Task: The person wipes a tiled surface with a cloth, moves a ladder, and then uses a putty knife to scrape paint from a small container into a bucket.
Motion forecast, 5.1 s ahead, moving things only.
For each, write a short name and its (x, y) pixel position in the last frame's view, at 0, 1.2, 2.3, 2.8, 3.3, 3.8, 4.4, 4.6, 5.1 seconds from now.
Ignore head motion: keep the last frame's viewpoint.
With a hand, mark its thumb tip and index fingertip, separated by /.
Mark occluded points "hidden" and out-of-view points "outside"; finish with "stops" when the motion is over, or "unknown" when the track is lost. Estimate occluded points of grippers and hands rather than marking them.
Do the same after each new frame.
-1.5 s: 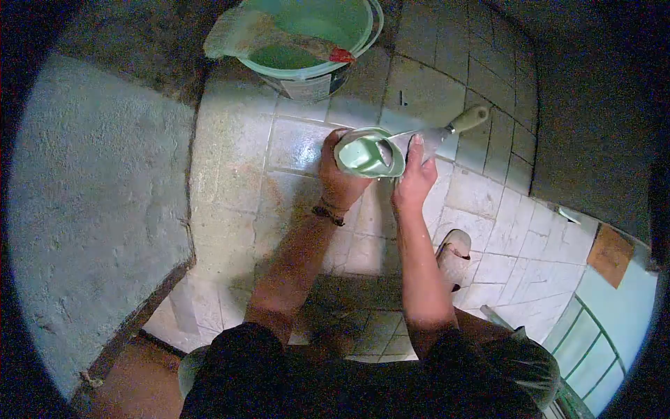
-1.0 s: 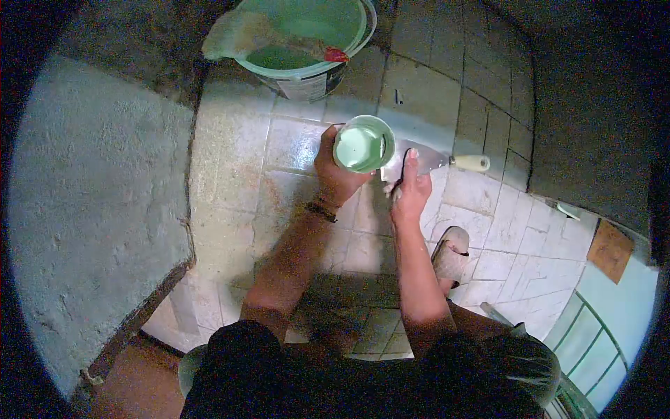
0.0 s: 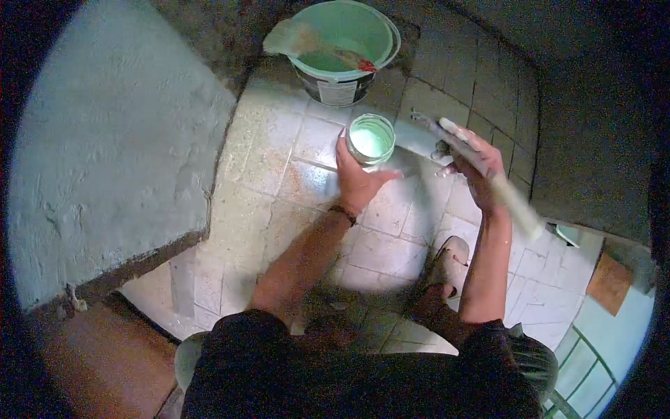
clear plastic container with green paint: (370, 140) (369, 146) (364, 145) (368, 147) (372, 151) (373, 158) (371, 159) (368, 160) (370, 168)
putty knife with cream handle: (476, 162) (375, 209) (429, 182) (430, 160) (415, 152) (404, 151) (407, 160) (405, 167) (401, 155)
left hand: (390, 169)/(350, 131) (370, 162)/(344, 131) (380, 173)/(341, 121) (372, 169)/(342, 132) (380, 194)/(365, 174) (358, 183)/(345, 164) (342, 178)/(338, 146) (344, 178)/(340, 149) (325, 168)/(342, 148)
right hand: (451, 151)/(445, 137) (364, 192)/(365, 194) (419, 170)/(421, 166) (418, 143)/(418, 141) (406, 131)/(404, 129) (398, 130)/(396, 125) (399, 145)/(399, 137) (400, 158)/(401, 145) (388, 143)/(386, 141)

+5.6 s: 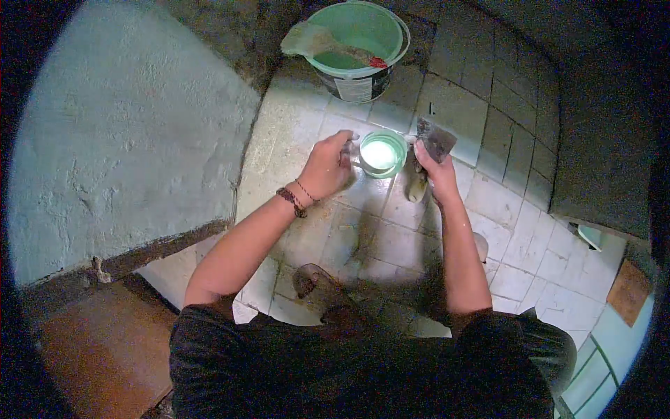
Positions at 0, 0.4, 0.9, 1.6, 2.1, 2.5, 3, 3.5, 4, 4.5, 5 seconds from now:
putty knife with cream handle: (428, 159) (431, 146) (422, 150) (416, 174) (424, 155) (417, 145) (437, 199) (437, 178) (433, 172) (443, 159) (442, 138)
left hand: (348, 162)/(353, 138) (364, 155)/(354, 139) (353, 136)/(349, 136) (361, 173)/(357, 137) (390, 172)/(365, 138) (390, 180)/(363, 159) (389, 173)/(379, 127) (381, 174)/(382, 128) (382, 174)/(379, 128) (380, 170)/(380, 128) (375, 171)/(382, 128)
right hand: (415, 146)/(414, 141) (414, 131)/(420, 126) (407, 140)/(407, 138) (390, 176)/(404, 161) (409, 152)/(414, 140) (403, 139)/(404, 131) (423, 191)/(425, 190) (421, 179)/(429, 176) (417, 176)/(428, 168) (426, 162)/(441, 162) (428, 151)/(438, 146)

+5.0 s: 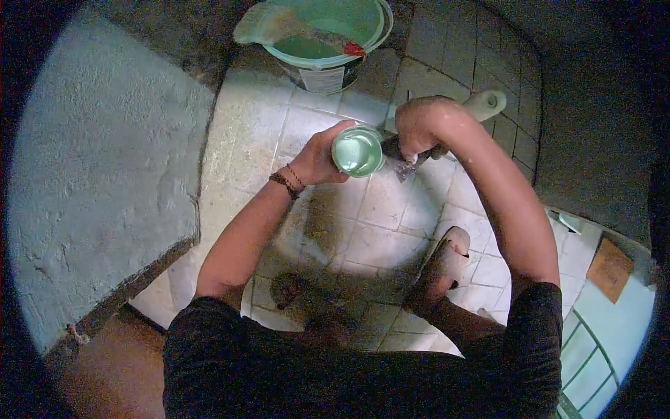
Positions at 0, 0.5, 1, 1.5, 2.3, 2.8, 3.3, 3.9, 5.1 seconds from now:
clear plastic container with green paint: (358, 151) (358, 154) (360, 151) (366, 145) (375, 148) (380, 140) (382, 146) (380, 143) (384, 139)
putty knife with cream handle: (429, 139) (424, 144) (395, 188) (398, 186) (400, 175) (398, 184) (392, 191) (401, 181) (400, 188)
left hand: (349, 174)/(356, 125) (351, 175)/(358, 126) (358, 178)/(355, 125) (372, 151)/(341, 129) (370, 153)/(352, 125) (378, 153)/(354, 122) (376, 152)/(354, 124) (382, 155)/(360, 122) (382, 148)/(358, 117)
right hand: (414, 156)/(424, 147) (407, 175)/(416, 165) (380, 195)/(382, 190) (385, 186)/(394, 189) (392, 178)/(396, 178) (386, 176)/(397, 185) (373, 184)/(383, 192) (390, 172)/(394, 181) (387, 174)/(391, 180)

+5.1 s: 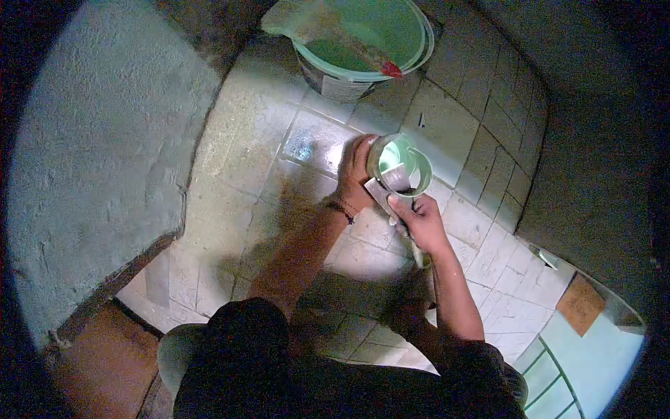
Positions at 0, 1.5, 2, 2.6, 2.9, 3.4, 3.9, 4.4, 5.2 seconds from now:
putty knife with cream handle: (402, 215) (386, 221) (389, 218) (411, 196) (414, 194) (404, 203) (399, 206) (381, 220) (429, 224)
right hand: (392, 199)/(394, 205) (377, 201)/(375, 213) (383, 197)/(379, 206) (402, 191)/(405, 194) (407, 193)/(407, 191) (394, 196)/(399, 206) (389, 194)/(391, 203) (377, 198)/(378, 211) (426, 201)/(422, 208)

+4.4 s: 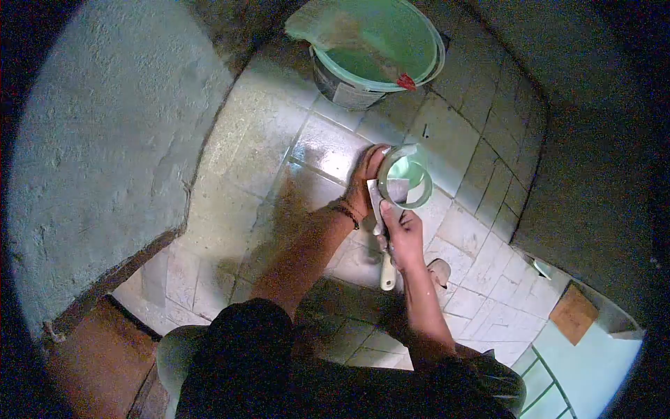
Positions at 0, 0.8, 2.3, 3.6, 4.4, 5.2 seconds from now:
putty knife with cream handle: (387, 225) (432, 230) (434, 203) (467, 196) (467, 208) (415, 228)
left hand: (396, 183)/(389, 150) (401, 191)/(385, 145) (399, 193)/(398, 146) (397, 194)/(394, 147) (406, 202)/(398, 145) (403, 182)/(400, 148)
right hand: (385, 203)/(383, 216) (430, 208)/(425, 215) (408, 198)/(438, 182) (447, 177)/(468, 176) (439, 201)/(454, 188) (401, 213)/(407, 218)

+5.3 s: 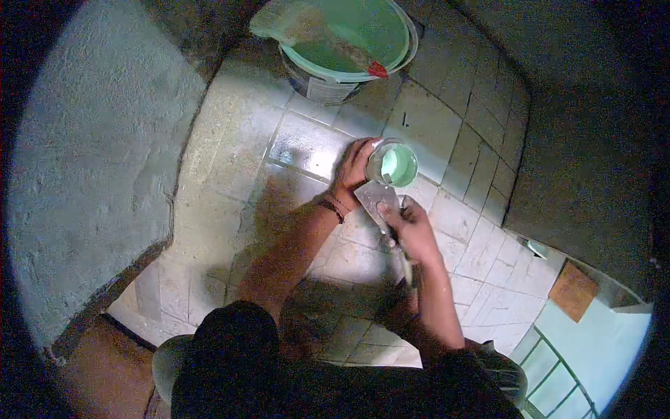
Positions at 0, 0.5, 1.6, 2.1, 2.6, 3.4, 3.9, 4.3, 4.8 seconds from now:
clear plastic container with green paint: (392, 163) (391, 163) (395, 159) (396, 161) (400, 163) (406, 163) (404, 163) stops
putty knife with cream handle: (390, 224) (391, 223) (375, 216) (372, 216) (389, 216) (427, 215) (412, 216) (400, 220) (401, 220)
left hand: (388, 174)/(378, 139) (389, 173)/(378, 139) (393, 173)/(380, 141) (395, 175)/(381, 141) (392, 183)/(378, 141) (397, 182)/(389, 140) (398, 178)/(388, 139) stops
right hand: (381, 207)/(386, 209) (383, 199)/(385, 202) (378, 191)/(380, 201) (376, 190)/(376, 201) (389, 191)/(388, 198) (421, 193)/(422, 202) (404, 198)/(405, 205) (396, 198)/(396, 210) (397, 198)/(398, 209)

